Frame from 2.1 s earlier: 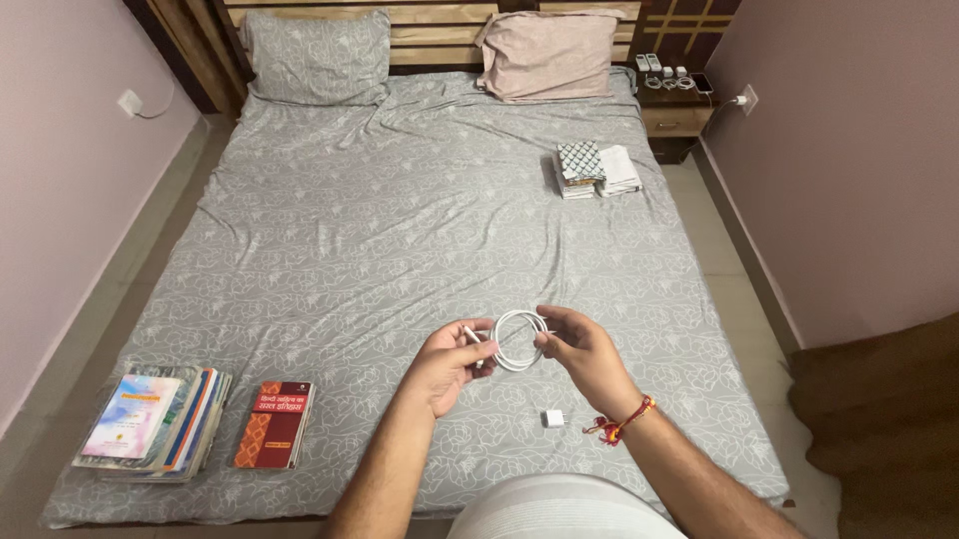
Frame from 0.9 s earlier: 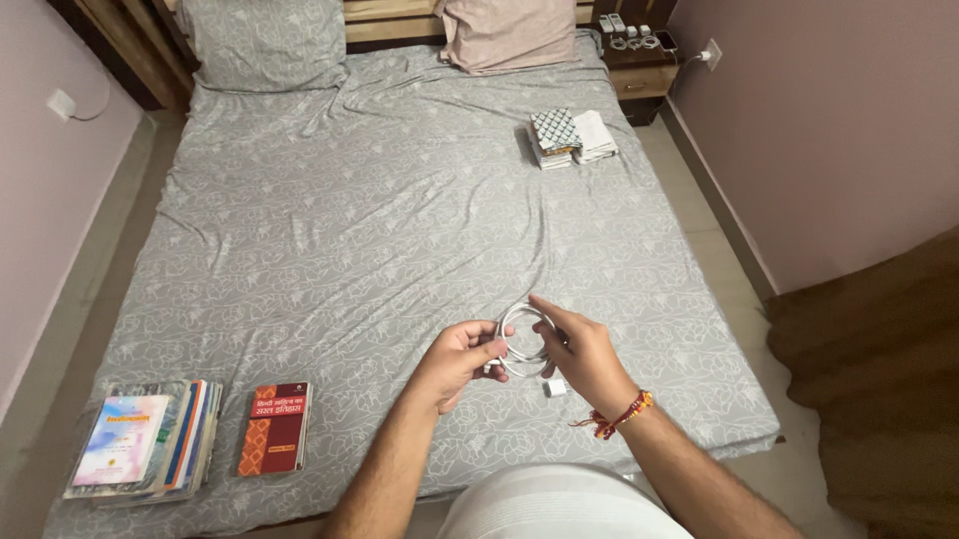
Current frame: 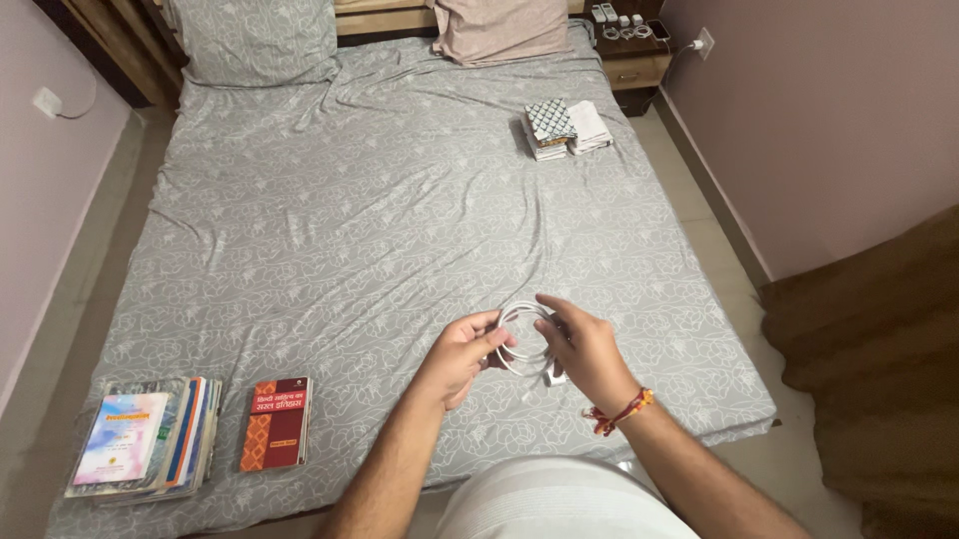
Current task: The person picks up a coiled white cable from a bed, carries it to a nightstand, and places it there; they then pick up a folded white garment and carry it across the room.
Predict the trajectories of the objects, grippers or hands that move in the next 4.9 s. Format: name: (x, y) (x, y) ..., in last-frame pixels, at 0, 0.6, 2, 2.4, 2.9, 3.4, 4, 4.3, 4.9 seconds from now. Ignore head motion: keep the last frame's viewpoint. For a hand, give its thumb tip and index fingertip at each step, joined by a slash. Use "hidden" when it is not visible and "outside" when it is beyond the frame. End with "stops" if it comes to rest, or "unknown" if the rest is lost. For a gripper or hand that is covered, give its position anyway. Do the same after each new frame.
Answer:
coiled white cable: (524, 335) (519, 320) (519, 311) (518, 322) (527, 335) (553, 350) (653, 369) (723, 379) (854, 417)
left hand: (503, 331)/(512, 320) (484, 309)/(496, 308) (500, 320)/(496, 284) (505, 337)/(501, 290) (512, 352)/(510, 299) (529, 328)/(549, 305) (626, 335)/(650, 359) (700, 347)/(704, 375) (827, 386)/(826, 415)
right hand: (540, 332)/(539, 305) (542, 331)/(531, 318) (552, 309)/(544, 298) (548, 318)/(542, 299) (565, 331)/(557, 317) (601, 351)/(598, 329) (683, 376)/(687, 356) (760, 388)/(758, 372) (885, 438)/(885, 416)

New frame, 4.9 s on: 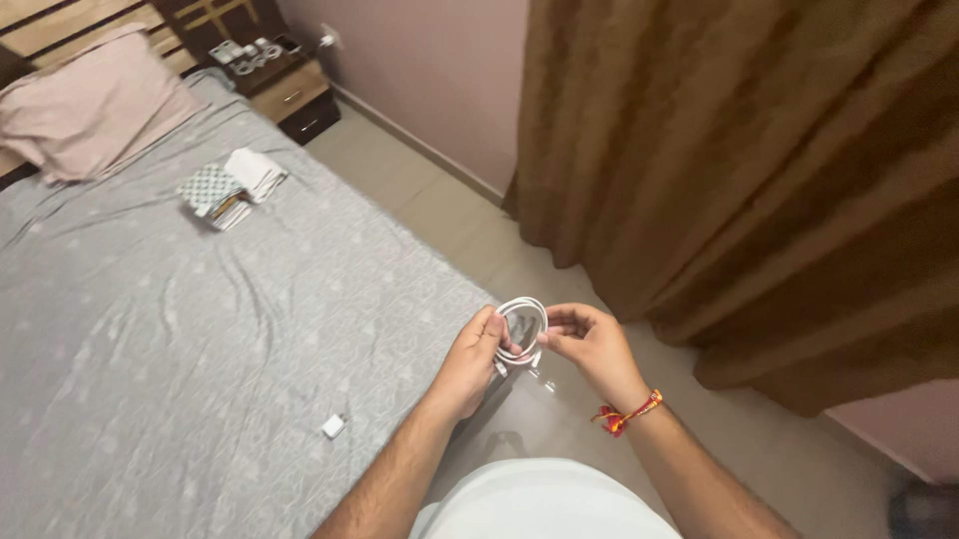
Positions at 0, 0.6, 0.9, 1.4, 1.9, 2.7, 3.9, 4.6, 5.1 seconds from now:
coiled white cable: (521, 329) (616, 314) (660, 300) (673, 267) (645, 232) (579, 122) (413, 83) (357, 52) (353, 22)
left hand: (495, 314)/(505, 339) (596, 295)/(599, 319) (639, 276)/(640, 301) (666, 249)/(666, 261) (633, 244)/(640, 218) (566, 123)/(565, 116) (406, 92)/(386, 86) (355, 70)/(342, 65) (356, 44)/(343, 39)
right hand: (541, 336)/(541, 315) (624, 328)/(640, 308) (671, 312)/(680, 290) (698, 276)/(690, 268) (672, 230)/(665, 218) (602, 126)/(595, 114) (433, 80)/(425, 79) (375, 39)/(366, 40) (369, 9)/(361, 10)

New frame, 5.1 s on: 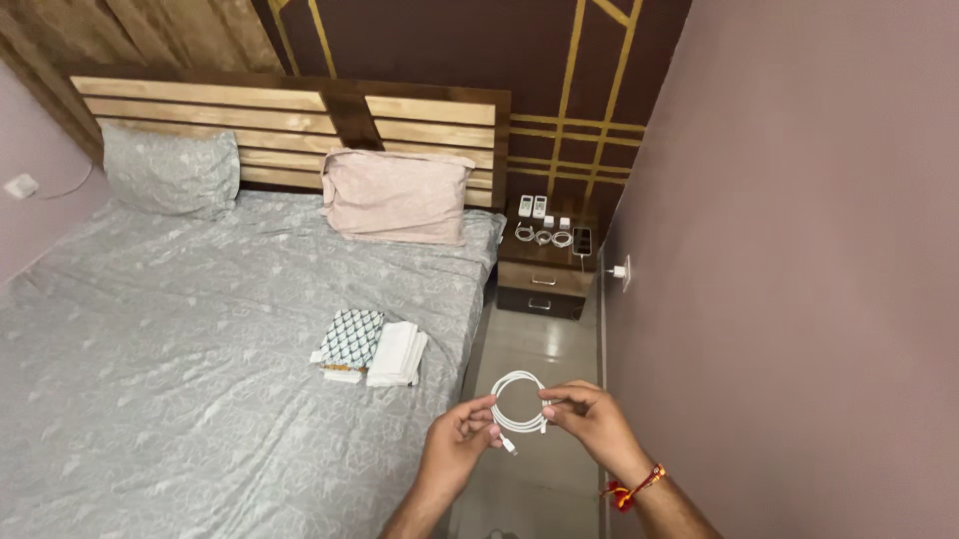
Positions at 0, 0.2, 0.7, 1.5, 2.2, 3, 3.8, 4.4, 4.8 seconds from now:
coiled white cable: (518, 401) (540, 371) (540, 290) (508, 167) (570, 118) (552, 122) (574, 75) (607, 179) (608, 208)
left hand: (495, 428)/(496, 400) (510, 406)/(512, 386) (525, 367)/(531, 352) (506, 290)/(511, 280) (534, 249)/(534, 239) (520, 257)/(518, 251) (567, 225)/(570, 223) (582, 289)/(585, 284) (587, 298)/(586, 294)
right hand: (546, 412)/(541, 398) (559, 405)/(555, 390) (567, 378)/(566, 362) (536, 303)/(540, 284) (570, 246)/(568, 230) (554, 229)/(554, 222) (597, 222)/(599, 220) (614, 281)/(615, 283) (612, 286)/(612, 285)

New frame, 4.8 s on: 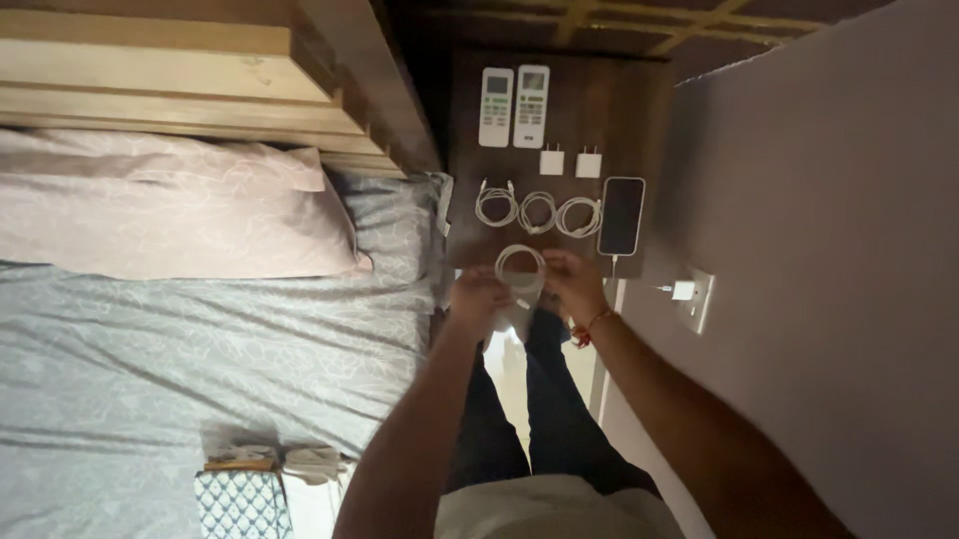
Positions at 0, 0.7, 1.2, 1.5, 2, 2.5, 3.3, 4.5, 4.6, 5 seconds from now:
coiled white cable: (520, 269) (624, 141) (638, 98) (637, 92) (629, 122) (629, 122) (629, 122) hidden hidden hidden
left hand: (498, 285)/(498, 271) (594, 174)/(584, 150) (604, 139)/(611, 125) (616, 146)/(615, 132) (591, 179)/(583, 158) (503, 207)/(487, 167) (142, 405)/(137, 342) outside outside outside
right hand: (540, 268)/(540, 254) (641, 169)/(638, 165) (642, 138)/(647, 131) (641, 135)/(637, 126) (629, 187)/(633, 174) (651, 206)/(658, 177) (490, 320)/(497, 236) (93, 202)/(74, 166) (25, 241)/outside outside

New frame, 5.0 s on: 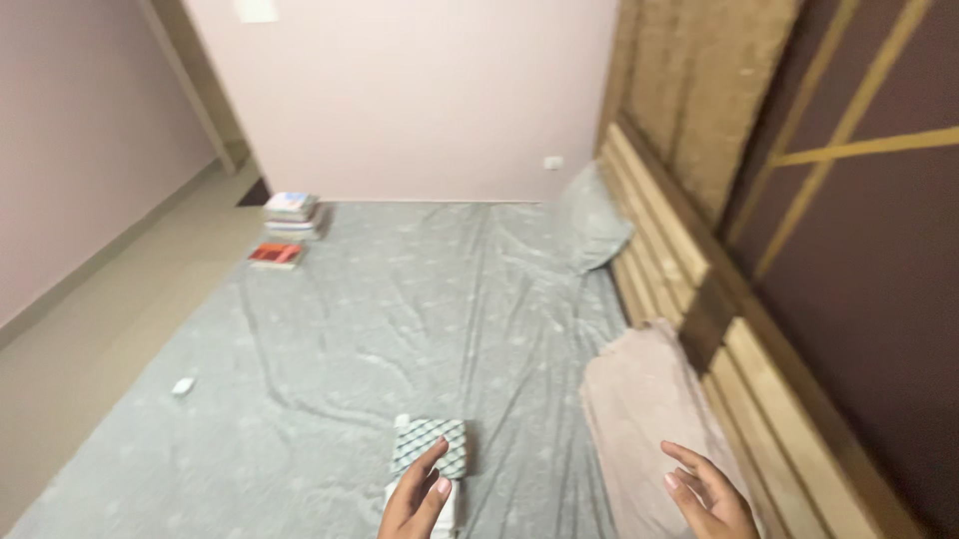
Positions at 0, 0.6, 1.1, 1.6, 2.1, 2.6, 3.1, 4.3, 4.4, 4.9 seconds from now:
left hand: (442, 481)/(442, 447) outside/(225, 510) outside outside outside outside outside outside outside outside
right hand: (672, 480)/(668, 450) (461, 445)/(456, 425) (301, 460)/(297, 447) (133, 465)/(129, 450) (40, 447)/(28, 437) (31, 441)/(19, 430) (7, 435)/(7, 425) outside outside outside

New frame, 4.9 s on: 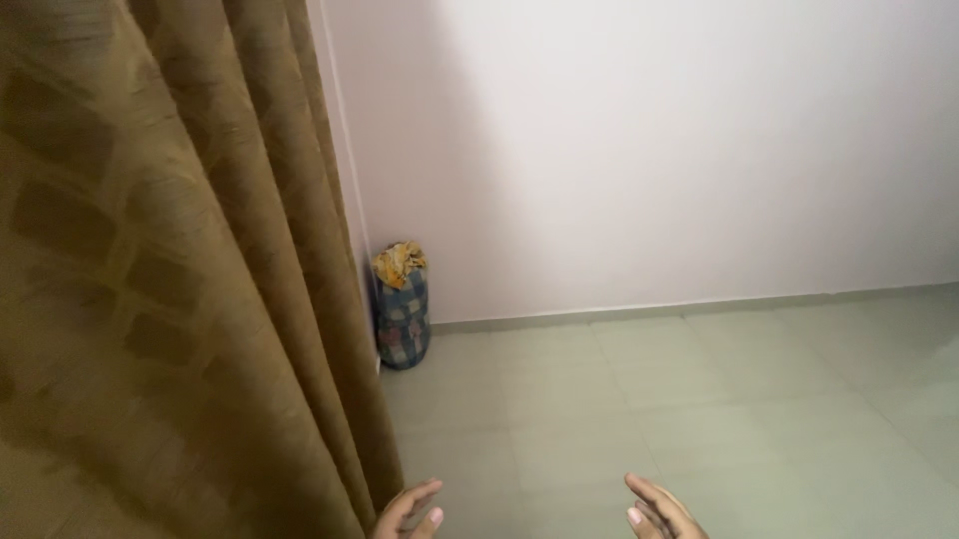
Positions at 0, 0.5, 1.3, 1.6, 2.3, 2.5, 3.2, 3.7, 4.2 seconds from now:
left hand: (437, 507)/(435, 488) (457, 409)/(461, 397) (502, 350)/(506, 350) (538, 355)/(543, 355) (641, 384)/(647, 385) (664, 386)/(669, 391) (731, 352)/(735, 369) (763, 352)/(768, 370) (848, 370)/(856, 389)
right hand: (636, 509)/(636, 481) (659, 476)/(666, 457) (652, 452)/(659, 440) (687, 479)/(701, 468) (806, 536)/(817, 516) (823, 537)/(836, 516) outside outside outside

